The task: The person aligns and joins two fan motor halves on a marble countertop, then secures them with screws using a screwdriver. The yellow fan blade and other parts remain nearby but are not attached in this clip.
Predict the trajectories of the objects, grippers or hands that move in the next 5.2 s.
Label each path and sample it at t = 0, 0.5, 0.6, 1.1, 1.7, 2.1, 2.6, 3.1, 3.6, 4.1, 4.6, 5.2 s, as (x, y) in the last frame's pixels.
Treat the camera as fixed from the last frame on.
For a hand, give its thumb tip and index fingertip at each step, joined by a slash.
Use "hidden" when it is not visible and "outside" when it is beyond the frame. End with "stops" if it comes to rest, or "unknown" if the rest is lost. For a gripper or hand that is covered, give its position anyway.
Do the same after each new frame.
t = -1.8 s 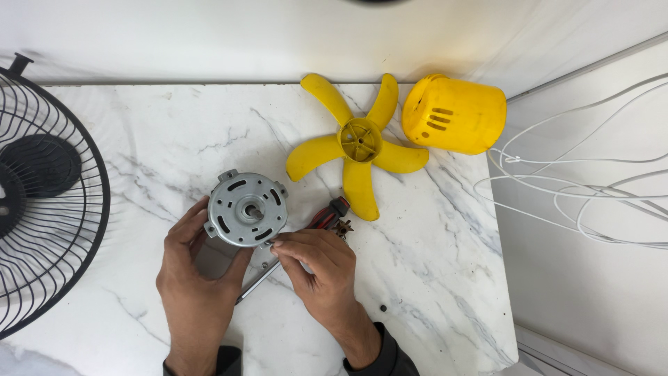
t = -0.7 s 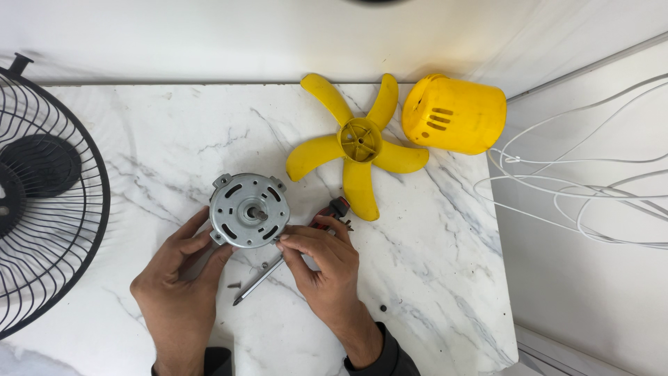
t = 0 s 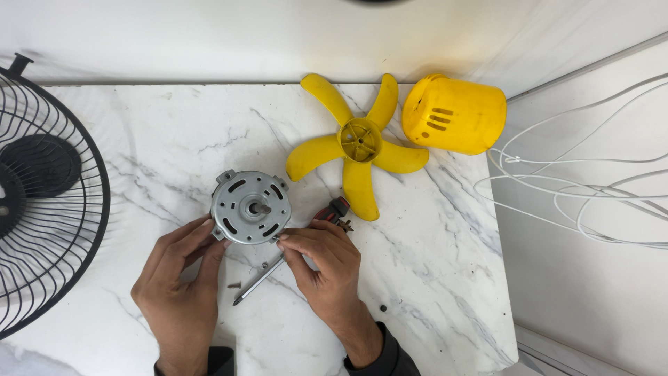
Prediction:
left hand: (223, 242)/(209, 225) (223, 243)/(206, 223) (223, 244)/(207, 224) (224, 243)/(209, 237) (236, 248)/(210, 230) (229, 246)/(209, 237) (225, 248)/(210, 239) (223, 246)/(211, 239) (222, 246)/(209, 234) stops

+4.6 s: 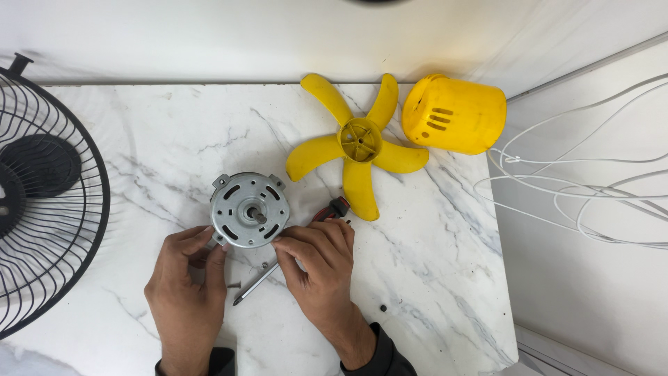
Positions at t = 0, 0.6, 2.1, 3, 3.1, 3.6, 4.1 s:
left hand: (223, 246)/(208, 237) (219, 245)/(206, 234) (225, 245)/(208, 238) (272, 255)/(267, 237) (275, 259)/(272, 235) (259, 257)/(248, 258) (241, 257)/(225, 265)
right hand: (276, 243)/(278, 240) (270, 245)/(275, 243) (277, 241)/(279, 238) (280, 242)/(291, 220) (280, 243)/(289, 217) (274, 244)/(283, 226) (263, 257)/(264, 242)

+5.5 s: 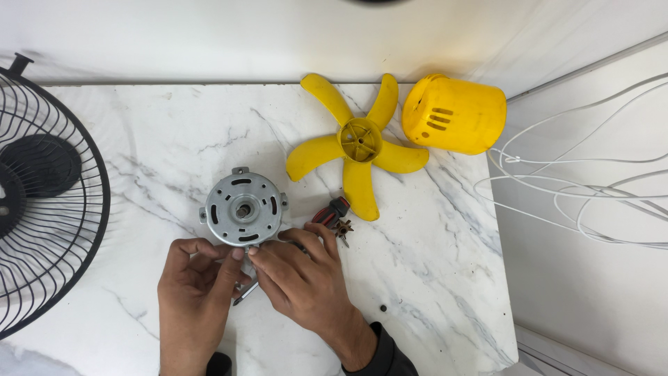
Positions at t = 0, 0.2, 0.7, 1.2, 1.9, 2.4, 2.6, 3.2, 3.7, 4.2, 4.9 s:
left hand: (238, 254)/(219, 254) (236, 255)/(216, 253) (235, 254)/(209, 259) (237, 255)/(216, 261) (239, 252)/(216, 261) (240, 254)/(218, 261) (241, 253)/(218, 260) (248, 257)/(234, 252) stops

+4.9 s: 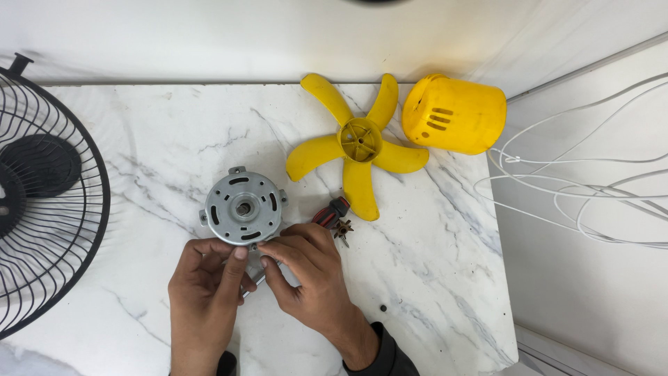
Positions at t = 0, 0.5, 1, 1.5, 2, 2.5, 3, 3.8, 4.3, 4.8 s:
left hand: (243, 251)/(234, 251) (246, 252)/(234, 252) (251, 254)/(236, 251) (249, 254)/(236, 251) (251, 254)/(236, 251) (253, 253)/(236, 250) (253, 253)/(236, 250) (246, 249)/(236, 251) (256, 244)/(237, 247) (242, 241)/(234, 243)

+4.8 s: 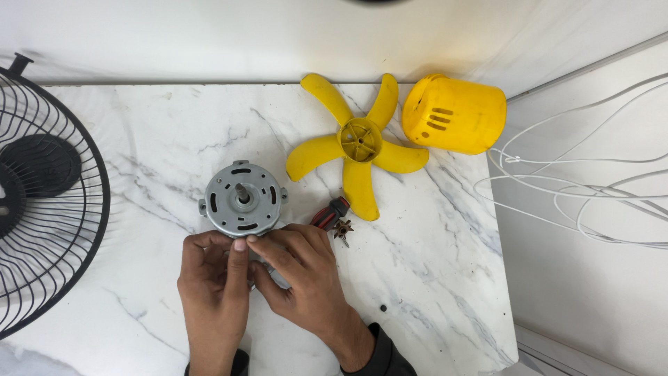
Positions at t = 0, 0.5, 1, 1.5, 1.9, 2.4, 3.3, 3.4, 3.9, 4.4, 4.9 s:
left hand: (241, 241)/(233, 243) (249, 246)/(235, 244) (248, 244)/(238, 245) (248, 243)/(237, 244) (251, 244)/(239, 242) (250, 245)/(245, 246) (251, 246)/(247, 244) (251, 246)/(247, 244) (243, 244)/(247, 245) (244, 248)/(256, 250) (235, 249)/(187, 229)
right hand: (256, 267)/(252, 239) (261, 265)/(260, 240) (260, 264)/(261, 239) (262, 262)/(262, 239) (260, 262)/(259, 245) (262, 265)/(262, 240) (262, 265)/(262, 241) (262, 265)/(262, 241) (262, 264)/(264, 245) (275, 251)/(270, 236) (281, 251)/(269, 240)

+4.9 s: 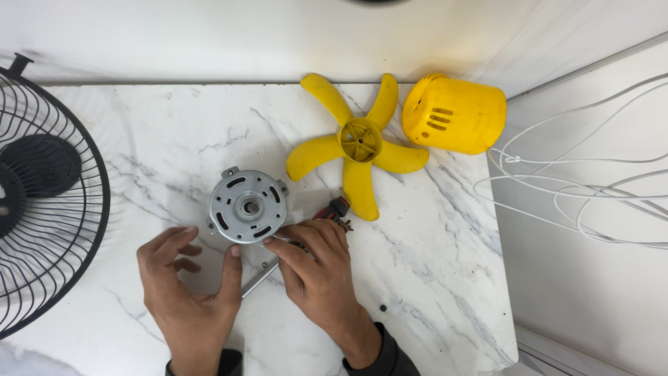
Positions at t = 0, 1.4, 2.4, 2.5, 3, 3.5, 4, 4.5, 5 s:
round silver fan motor: (247, 207) (252, 210) (251, 207) (251, 207) (251, 205) (251, 205) (250, 210) (255, 217) (260, 219)
left hand: (236, 248)/(189, 227) (240, 253)/(209, 218) (232, 249)/(222, 241) (230, 250)/(220, 240) (228, 251)/(216, 234) (230, 247)/(211, 227) (218, 248)/(202, 208) (218, 248)/(213, 207) (226, 248)/(221, 210)
right hand: (282, 250)/(271, 239) (282, 240)/(286, 232) (281, 239)/(281, 229) (281, 239)/(281, 230) (295, 237)/(285, 230) (271, 245)/(281, 229) (260, 249)/(297, 194) (257, 255)/(279, 205) (263, 261)/(284, 205)

